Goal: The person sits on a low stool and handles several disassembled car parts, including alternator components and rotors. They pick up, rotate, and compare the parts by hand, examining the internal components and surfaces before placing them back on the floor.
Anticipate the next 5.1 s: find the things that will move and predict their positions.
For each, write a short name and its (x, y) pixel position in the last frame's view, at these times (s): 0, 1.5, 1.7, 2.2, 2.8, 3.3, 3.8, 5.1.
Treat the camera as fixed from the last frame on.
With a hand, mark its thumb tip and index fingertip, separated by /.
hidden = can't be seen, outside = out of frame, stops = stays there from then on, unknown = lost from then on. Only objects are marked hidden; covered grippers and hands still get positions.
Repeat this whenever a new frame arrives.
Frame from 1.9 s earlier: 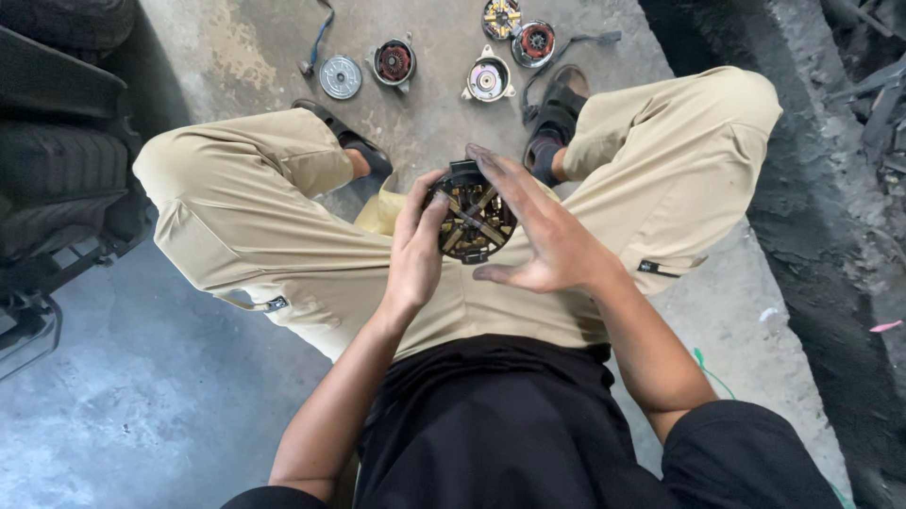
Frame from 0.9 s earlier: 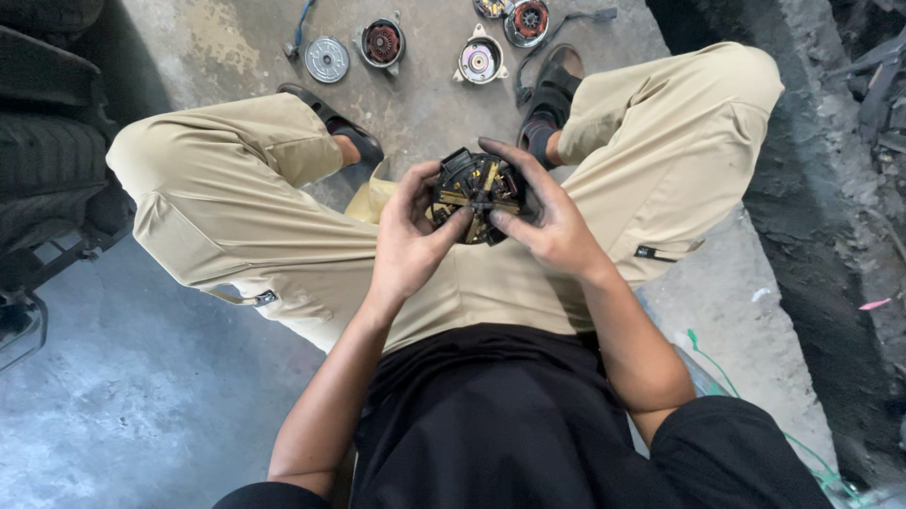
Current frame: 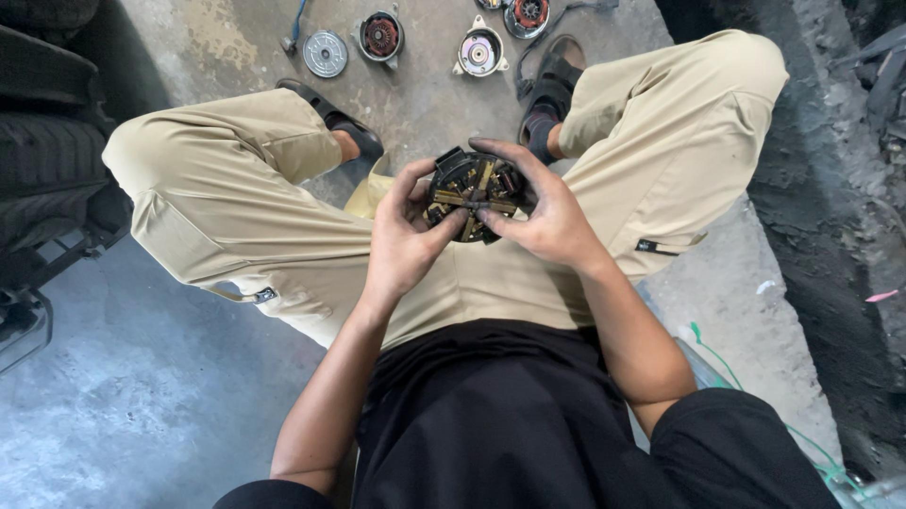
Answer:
round black brush holder assembly with brass guides: (476, 195) (467, 205) (469, 200) (459, 179) (471, 169) (478, 179) (480, 191) (483, 195)
left hand: (464, 215)/(441, 160) (458, 223)/(442, 162) (455, 219)/(446, 160) (408, 187)/(436, 161) (424, 196)/(451, 161) (449, 191)/(458, 168) (462, 209)/(460, 188) (469, 215)/(465, 186)
right hand: (481, 218)/(478, 145) (472, 223)/(474, 151) (481, 220)/(481, 148) (489, 186)/(493, 122) (496, 179)/(503, 145) (488, 198)/(489, 156) (501, 210)/(518, 138) (490, 221)/(505, 141)

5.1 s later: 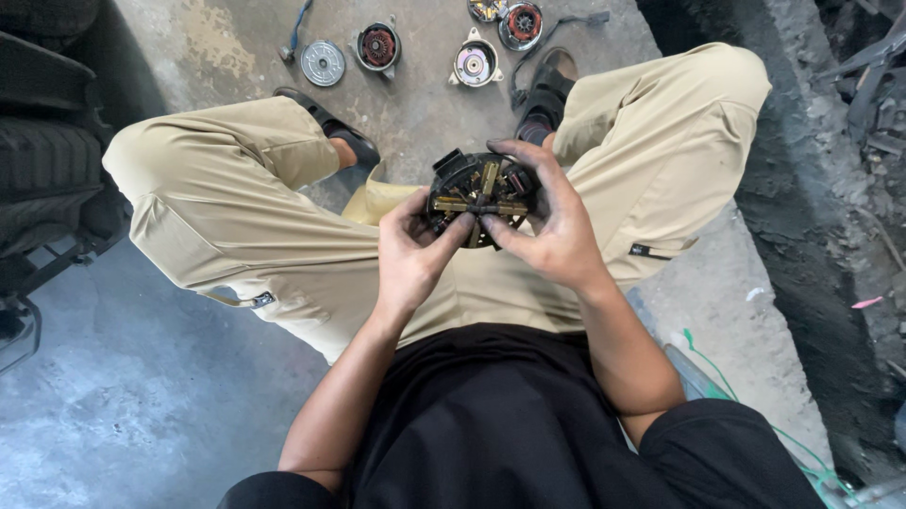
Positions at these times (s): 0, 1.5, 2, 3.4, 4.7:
round black brush holder assembly with brass guides: (480, 201) (474, 195) (473, 195) (465, 192) (461, 192)
left hand: (466, 220)/(462, 192) (463, 209)/(441, 170) (462, 209)/(441, 171) (452, 194)/(441, 163) (462, 196)/(453, 168)
right hand: (487, 226)/(502, 148) (497, 219)/(508, 152) (496, 219)/(507, 152) (479, 220)/(496, 158) (480, 213)/(475, 144)

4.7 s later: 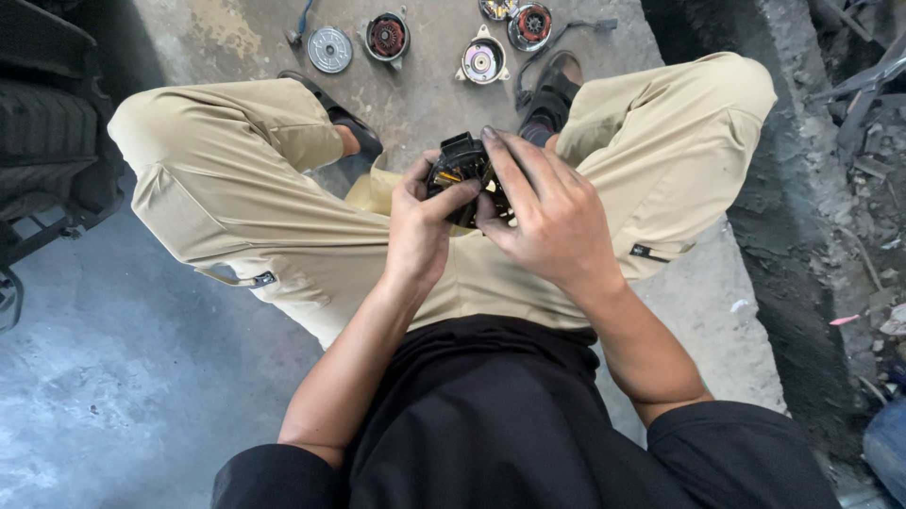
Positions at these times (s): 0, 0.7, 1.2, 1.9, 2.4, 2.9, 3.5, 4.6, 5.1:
round black brush holder assembly with brass guides: (471, 182) (474, 190) (485, 197) (487, 195) (487, 189) (485, 189) (484, 185) (477, 180) (469, 178)
left hand: (470, 186)/(463, 158) (474, 189)/(457, 163) (483, 199)/(466, 174) (485, 207)/(466, 174) (486, 201)/(466, 165) (485, 200)/(466, 167) (483, 198)/(464, 165) (473, 191)/(454, 155) (453, 191)/(441, 156)
right hand: (490, 203)/(490, 133) (490, 200)/(491, 133) (498, 207)/(497, 143) (502, 197)/(507, 137) (503, 187)/(511, 129) (509, 186)/(509, 127) (506, 189)/(510, 128) (490, 185)/(488, 135) (486, 173)/(476, 132)

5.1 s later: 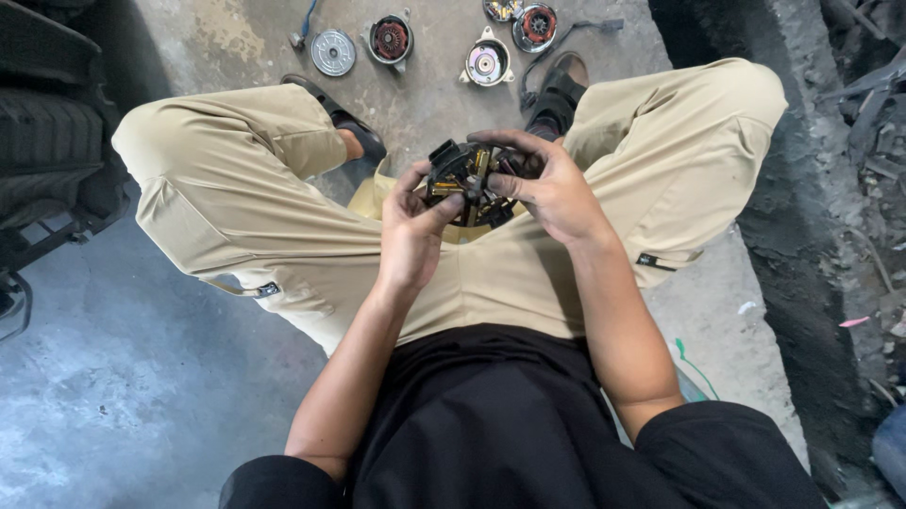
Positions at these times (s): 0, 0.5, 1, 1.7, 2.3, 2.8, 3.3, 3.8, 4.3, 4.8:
round black brush holder assembly with brass guides: (473, 185) (470, 172) (465, 167) (466, 165) (480, 172) (484, 172) (481, 170) (490, 177) (504, 173) (504, 165)
left hand: (456, 199)/(445, 163) (442, 189)/(444, 159) (450, 192)/(441, 151) (446, 186)/(436, 149) (456, 191)/(453, 154) (464, 190)/(455, 167) (452, 196)/(446, 161) (458, 215)/(445, 172) (485, 209)/(469, 177) (491, 201)/(473, 165)
right hand: (490, 181)/(480, 139) (501, 163)/(489, 141) (491, 168)/(491, 120) (486, 172)/(494, 136) (491, 204)/(494, 174) (487, 194)/(495, 155) (512, 192)/(499, 168) (497, 198)/(491, 166) (517, 190)/(507, 166) (512, 181)/(514, 168)

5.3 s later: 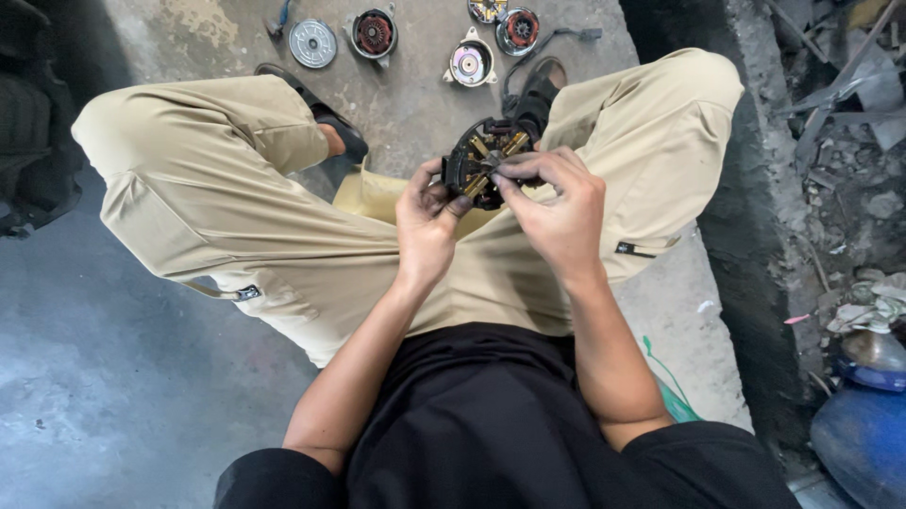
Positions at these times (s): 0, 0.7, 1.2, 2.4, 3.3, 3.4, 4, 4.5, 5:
round black brush holder assembly with brass guides: (490, 164) (485, 161) (480, 159) (466, 153) (458, 162) (457, 155) (456, 171) (472, 194) (476, 216)
left hand: (468, 199)/(456, 160) (468, 198)/(451, 161) (461, 195)/(445, 160) (444, 186)/(425, 150) (425, 201)/(405, 145) (423, 190)/(398, 140) (420, 211)/(404, 158) (436, 248)/(458, 185) (439, 277)/(458, 207)
right hand: (503, 180)/(506, 167) (495, 176)/(502, 157) (491, 176)/(499, 158) (496, 186)/(495, 162) (488, 217)/(484, 167) (480, 209)/(482, 160) (475, 214)/(480, 178) (483, 237)/(495, 202) (489, 239)/(503, 213)

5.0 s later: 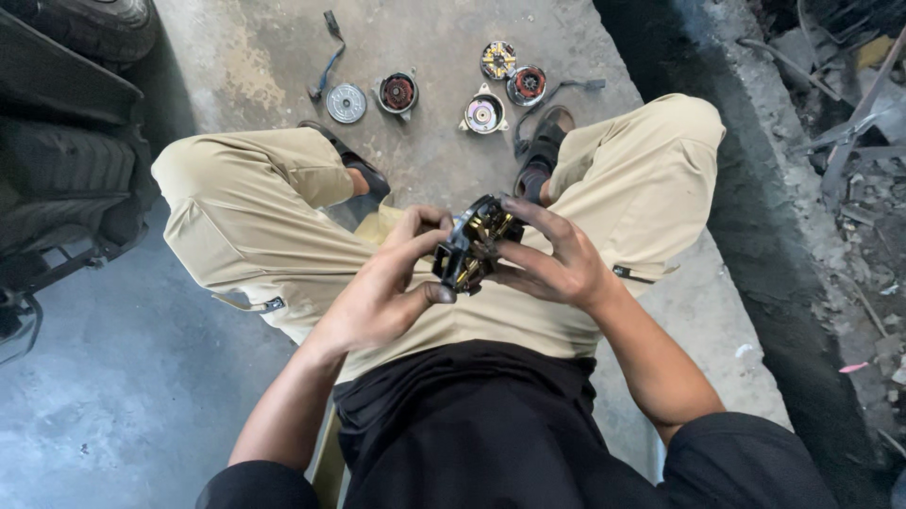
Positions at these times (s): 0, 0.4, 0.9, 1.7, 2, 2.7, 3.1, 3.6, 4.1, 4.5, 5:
round black brush holder assembly with brass guides: (476, 245) (461, 213) (472, 212) (485, 219) (484, 223) (494, 216) (501, 229) (513, 235) (517, 254) (515, 257) (525, 258)
left hand: (442, 299)/(458, 236) (416, 259)/(435, 233) (441, 252)/(456, 230) (455, 247)/(475, 229) (449, 259)/(469, 226) (455, 260)/(482, 228) (463, 266)/(500, 230) (474, 269)/(503, 231) (487, 292)/(509, 250) (475, 283)/(515, 256) (482, 285)/(523, 258)
right hand: (491, 267)/(500, 242) (479, 261)/(486, 225) (519, 240)/(524, 196) (530, 248)/(528, 206) (522, 248)/(529, 210) (555, 204)/(568, 186) (541, 227)/(547, 205) (545, 256)/(558, 245) (544, 274)/(509, 207) (532, 264)/(505, 213) (566, 282)/(571, 264)

